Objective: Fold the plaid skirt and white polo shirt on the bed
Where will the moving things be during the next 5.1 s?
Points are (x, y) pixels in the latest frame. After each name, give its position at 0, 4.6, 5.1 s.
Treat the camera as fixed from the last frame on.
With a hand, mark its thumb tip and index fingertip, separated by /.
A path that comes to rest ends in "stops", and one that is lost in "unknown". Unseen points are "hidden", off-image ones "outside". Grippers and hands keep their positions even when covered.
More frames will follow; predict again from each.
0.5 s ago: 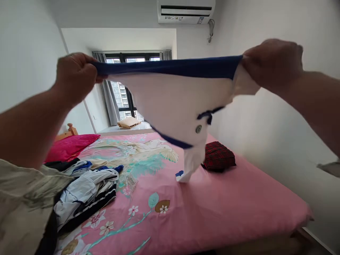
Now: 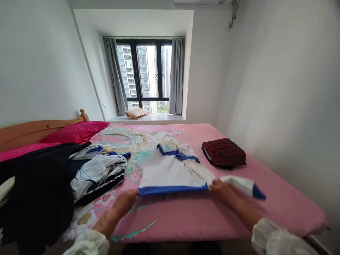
white polo shirt with blue trim: (173, 172) (170, 185) (171, 181)
right hand: (215, 188)/(212, 191) (252, 237)/(259, 245) (213, 188)/(213, 179)

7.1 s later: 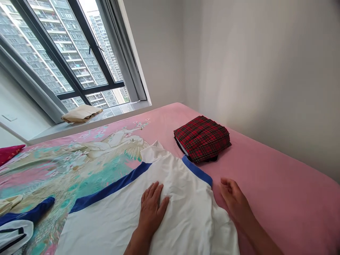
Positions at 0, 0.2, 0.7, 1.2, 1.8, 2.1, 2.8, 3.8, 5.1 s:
white polo shirt with blue trim: (141, 220) (138, 221) (137, 218) (137, 218) (120, 221) (116, 226) (124, 218) (111, 223) (111, 223)
left hand: (165, 197)/(163, 185) (166, 202)/(166, 185) (176, 204)/(171, 184) (177, 207)/(171, 184) (178, 211)/(173, 187) (173, 217)/(164, 196) (178, 210)/(170, 183) (178, 208)/(170, 183) (86, 202)/(97, 195)

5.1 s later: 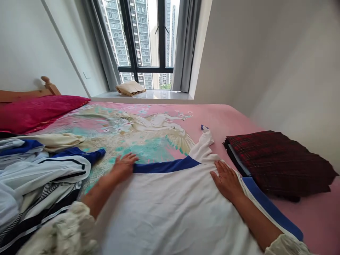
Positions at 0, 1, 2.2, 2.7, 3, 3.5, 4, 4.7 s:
white polo shirt with blue trim: (170, 220) (150, 206) (194, 200) (194, 200) (194, 200) (194, 200) (194, 200) (200, 203)
folded red plaid skirt: (276, 161) (276, 161) (276, 161) (276, 161) (276, 154) (270, 152) (276, 152) (276, 152)
left hand: (135, 165)/(142, 163) (125, 161)/(123, 162) (155, 165)/(156, 159) (244, 191)/(237, 177) (243, 192)/(237, 178) (243, 193)/(238, 179) (229, 183)/(229, 175) (229, 160)/(231, 155)
right hand: (214, 173)/(216, 163) (187, 155)/(188, 152) (295, 230)/(290, 211) (294, 175)/(278, 177) (294, 165)/(282, 164) (277, 160)/(278, 159) (307, 197)/(297, 200) (316, 218)/(312, 225)

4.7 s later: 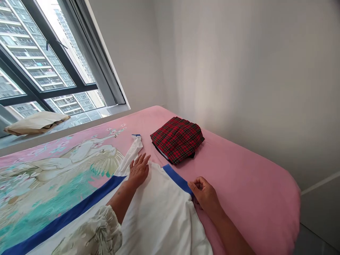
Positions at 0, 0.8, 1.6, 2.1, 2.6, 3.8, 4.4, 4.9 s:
white polo shirt with blue trim: (125, 230) (133, 228) (104, 252) outside stops
left hand: (147, 166)/(151, 158) (158, 166)/(163, 166) (131, 210)/(135, 201) (149, 233)/(147, 207) (124, 242)/(124, 217) outside outside/(27, 254) outside
right hand: (190, 181)/(193, 185) (195, 210)/(200, 221) (197, 208)/(201, 219) (170, 212)/(164, 204) (151, 202)/(150, 188) (126, 204)/(127, 196) (118, 204)/(117, 191) (161, 242)/(167, 207)

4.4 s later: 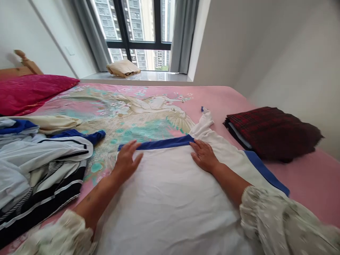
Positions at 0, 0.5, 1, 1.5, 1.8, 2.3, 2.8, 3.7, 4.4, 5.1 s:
white polo shirt with blue trim: (167, 188) (167, 188) (167, 188) (167, 188) (167, 188) (172, 199) (172, 205) (184, 200) (199, 200) (200, 190)
left hand: (136, 156)/(135, 146) (119, 220)/(126, 194) unknown
right hand: (191, 152)/(189, 142) (246, 203)/(249, 181) outside/(284, 235) outside/(238, 249) outside outside outside outside/(266, 224) (332, 250)/(333, 250) (291, 185)/(292, 194)

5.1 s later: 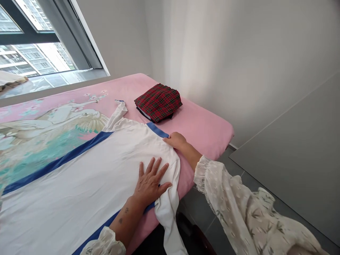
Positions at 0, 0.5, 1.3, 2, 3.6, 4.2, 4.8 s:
white polo shirt with blue trim: (96, 178) (93, 184) (79, 200) (82, 198) (82, 198) (82, 198) (70, 199)
left hand: (170, 183)/(168, 164) (167, 180)/(165, 161) (152, 199)/(149, 182) outside/(60, 241) outside (8, 212)/(11, 201) (14, 189)/(14, 191)
right hand: (165, 137)/(170, 141) (175, 150)/(173, 148) (177, 200)/(181, 204) (145, 187)/(145, 171) outside (104, 162)/(102, 156) (88, 172)/(79, 165)

